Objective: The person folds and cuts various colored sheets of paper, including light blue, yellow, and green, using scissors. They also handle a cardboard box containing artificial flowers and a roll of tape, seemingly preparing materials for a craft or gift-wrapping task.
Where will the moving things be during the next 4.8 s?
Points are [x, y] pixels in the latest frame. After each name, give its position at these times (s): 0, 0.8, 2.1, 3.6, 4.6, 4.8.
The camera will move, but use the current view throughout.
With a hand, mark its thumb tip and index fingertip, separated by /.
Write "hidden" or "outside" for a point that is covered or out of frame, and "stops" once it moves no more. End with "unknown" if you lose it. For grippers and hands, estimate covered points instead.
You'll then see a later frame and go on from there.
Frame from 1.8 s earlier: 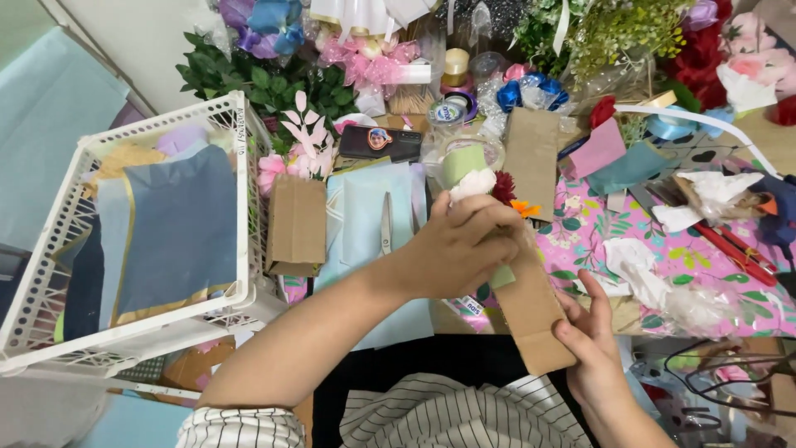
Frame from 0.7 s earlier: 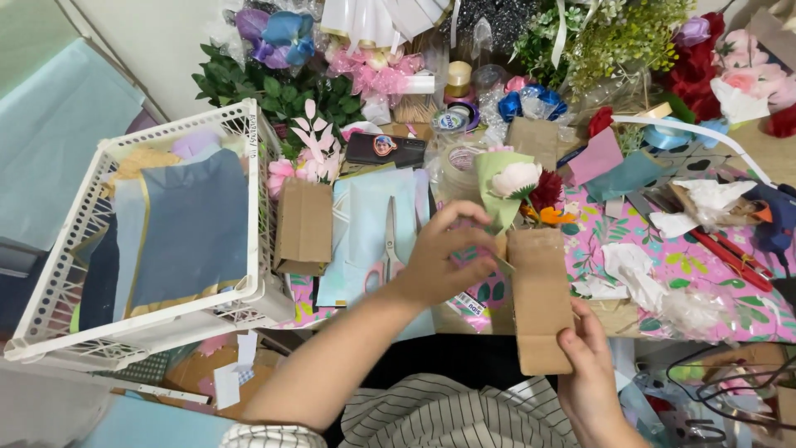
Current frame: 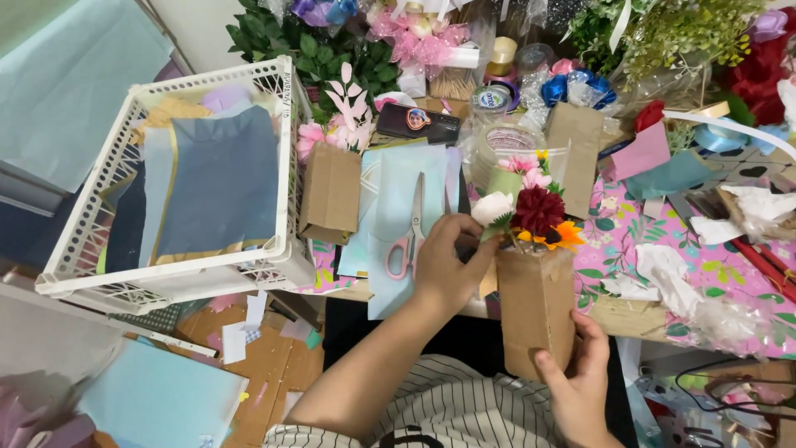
cardboard box with artificial flowers: [536, 299] [539, 305] [577, 300] [602, 314] [614, 301] [605, 257]
yellow and green two-sided paper: [490, 255] [498, 242] [476, 223] [451, 219] [410, 210] [387, 203]
translucent light blue sheet: hidden hidden [504, 288] [499, 259] [421, 264] [416, 264]
left hand: [495, 239]/[482, 239] [490, 260]/[484, 281] [443, 244]/[442, 258] [405, 230]/[413, 224] [362, 219]/[372, 212] [353, 219]/[357, 196]
right hand: [543, 355]/[579, 316] [545, 361]/[579, 324] [624, 348]/[563, 309] [596, 344]/[566, 343] [634, 329]/[581, 307] [612, 319]/[617, 273]

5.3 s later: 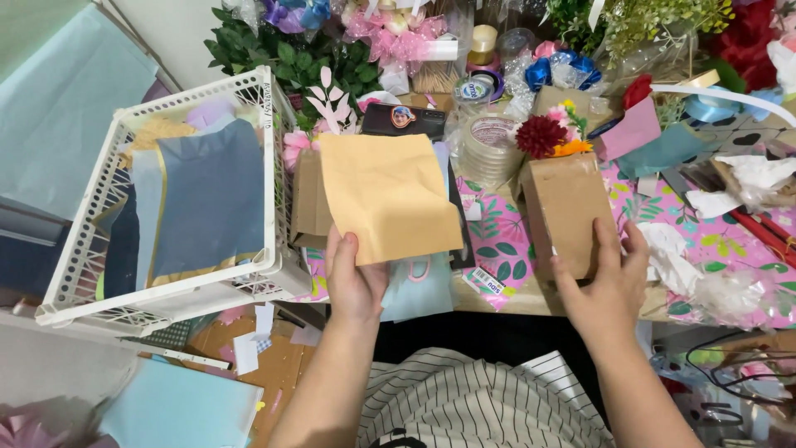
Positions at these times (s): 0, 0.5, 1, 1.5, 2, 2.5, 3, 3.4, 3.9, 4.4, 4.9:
yellow and green two-sided paper: [389, 197] [447, 212] [433, 202] [477, 223] [401, 336] [468, 250] [448, 356] [484, 371] [473, 353] [486, 250] [488, 235]
translucent light blue sheet: [408, 274] [478, 310] [465, 312] [494, 348] [516, 299] [547, 315] [519, 333] [547, 317] [579, 352] [565, 320] [585, 301]
left hand: [351, 234]/[357, 199] [400, 252]/[413, 228] [413, 257]/[434, 234] [447, 271]/[469, 253] [398, 264]/[423, 284] [447, 268]/[407, 237] [472, 327]/[484, 254] [477, 318]/[479, 308] [461, 282]/[459, 286] [432, 232]/[431, 212] [445, 214]/[444, 196]
right hand: [557, 262]/[601, 221] [500, 338]/[513, 269] [499, 319]/[500, 316] [488, 332]/[503, 307] [532, 363]/[504, 307] [544, 305]/[544, 297] [521, 326]/[500, 311] [532, 315]/[521, 308] [587, 298]/[589, 295] [591, 295]/[582, 279] [608, 287]/[634, 264]

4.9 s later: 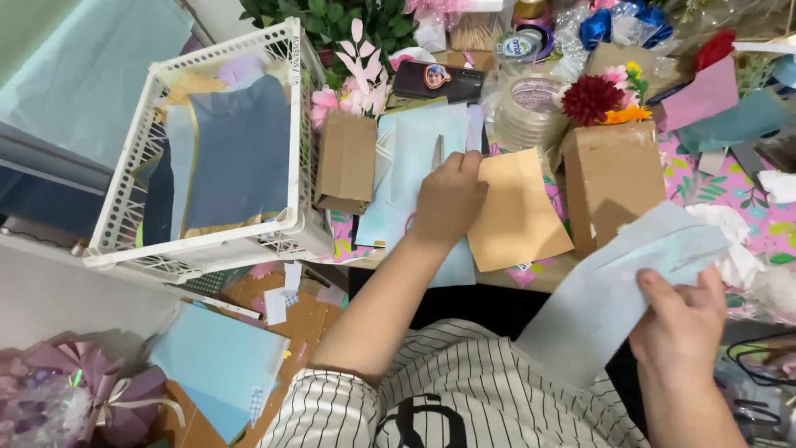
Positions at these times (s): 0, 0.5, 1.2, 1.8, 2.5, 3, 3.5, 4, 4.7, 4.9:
yellow and green two-sided paper: [516, 210] [502, 198] stops
translucent light blue sheet: [616, 286] [531, 316] [506, 342] [508, 335] [508, 338] [497, 324] [495, 333] [501, 335] [509, 320] [512, 318]
left hand: [472, 185]/[473, 166] [532, 305]/[527, 251] [476, 275]/[456, 288] [484, 265]/[468, 280] [487, 264]/[467, 274] [466, 248]/[475, 244] [494, 265]/[482, 281] [500, 263]/[503, 278] [490, 247]/[485, 266] [484, 241]/[483, 259]
right hand: [644, 274]/[678, 251] [550, 291]/[549, 282] [549, 297]/[549, 296] [564, 293]/[563, 292] [568, 313]/[571, 301] [564, 365]/[621, 260] [509, 286]/[506, 269] [517, 280]/[514, 289] [532, 301]/[522, 309] [549, 310]/[543, 311]

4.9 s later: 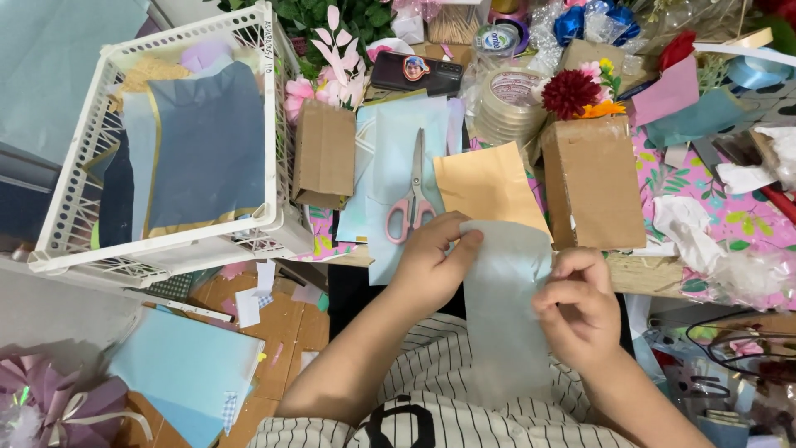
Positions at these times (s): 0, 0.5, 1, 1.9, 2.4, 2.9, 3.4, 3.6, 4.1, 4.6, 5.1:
translucent light blue sheet: [506, 309] [505, 314] [591, 328] [603, 283] [639, 300] [637, 303] [647, 309] [642, 310] [623, 299] [587, 225] [536, 208]
small strip of clear tape: hidden [594, 272] [688, 281] [762, 261] hidden hidden hidden hidden hidden hidden hidden
left hand: [476, 232]/[474, 250] [466, 223]/[476, 235] [543, 234]/[551, 250] [562, 214]/[572, 227] [596, 222]/[604, 245] [593, 228]/[602, 251] [606, 231]/[610, 259] [602, 231]/[606, 259] [566, 228]/[568, 253] [526, 161]/[533, 155] [462, 217]/[509, 210]
right hand: [542, 299]/[537, 301] [625, 284]/[628, 288] [752, 285]/[744, 288] [763, 270]/[789, 256] [714, 275]/outside [713, 265]/[743, 259] [708, 271]/[765, 243] [688, 273]/[742, 247] [673, 308]/[730, 261] [649, 231]/[679, 191] [563, 233]/[573, 211]

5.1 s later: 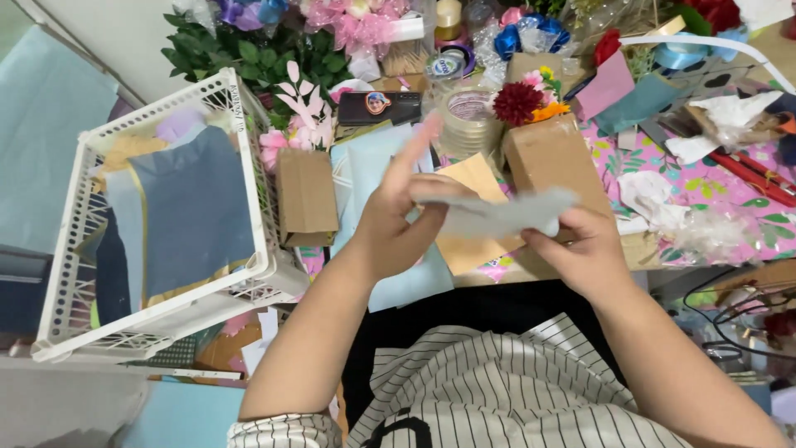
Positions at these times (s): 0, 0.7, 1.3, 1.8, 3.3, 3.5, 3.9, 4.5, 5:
translucent light blue sheet: [500, 214] [424, 223] [416, 204] [395, 187] [406, 191] [413, 168] [370, 203] [337, 202] [326, 219]
pink-handled scissors: [395, 217] [395, 217] [395, 217] [395, 217] [391, 218] [391, 219] [365, 208] [305, 213] [331, 214]
left hand: [432, 234]/[469, 221] [418, 296]/[463, 310] [441, 284]/[438, 218] [444, 283]/[422, 212] [399, 262]/[384, 238] [407, 268]/[387, 247] [347, 233]/[349, 229] [270, 234]/[290, 229] [294, 238]/[312, 229]
right hand: [533, 232]/[538, 210] [525, 216]/[530, 172] [510, 260]/[538, 159] [505, 274]/[493, 233] [514, 252]/[503, 217] [515, 240]/[510, 205] [483, 259]/[468, 223] [436, 259]/[426, 223] [413, 267]/[402, 221]

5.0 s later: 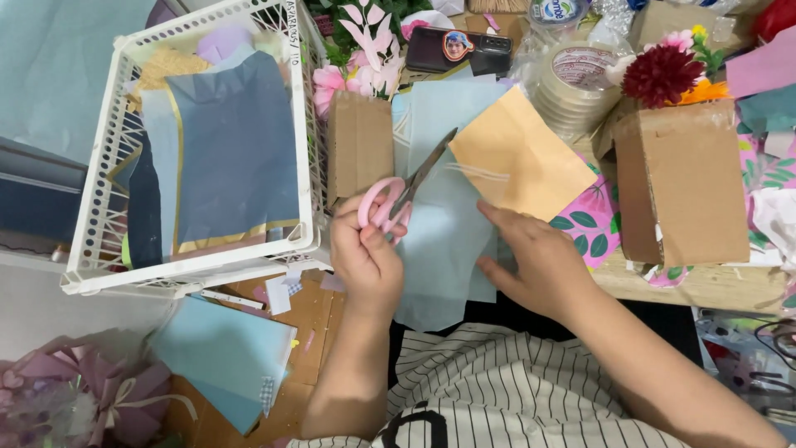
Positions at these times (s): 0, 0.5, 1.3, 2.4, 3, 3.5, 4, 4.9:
yellow and green two-sided paper: [521, 158] [521, 158] [522, 162] [554, 187] [567, 207] [604, 207] [599, 232] [616, 381]
translucent light blue sheet: [445, 243] [434, 240] [461, 250] stops
pink-handled scissors: [404, 193] [366, 196] [442, 255] [433, 234] [425, 221] [429, 220] [425, 198] [442, 225]
left hand: [368, 228]/[385, 213] [313, 243]/[336, 217] [445, 316]/[438, 297] [460, 288]/[451, 282] [460, 275]/[462, 247] [463, 278]/[466, 241] [460, 232]/[465, 208] [530, 292]/[534, 272]
right hand: [482, 263]/[480, 207] [484, 246]/[472, 216] [516, 231]/[524, 193] [576, 211]/[579, 212] [617, 216]/[607, 219] [678, 204]/[663, 210] [666, 224]/[655, 230] [630, 292]/[607, 293]

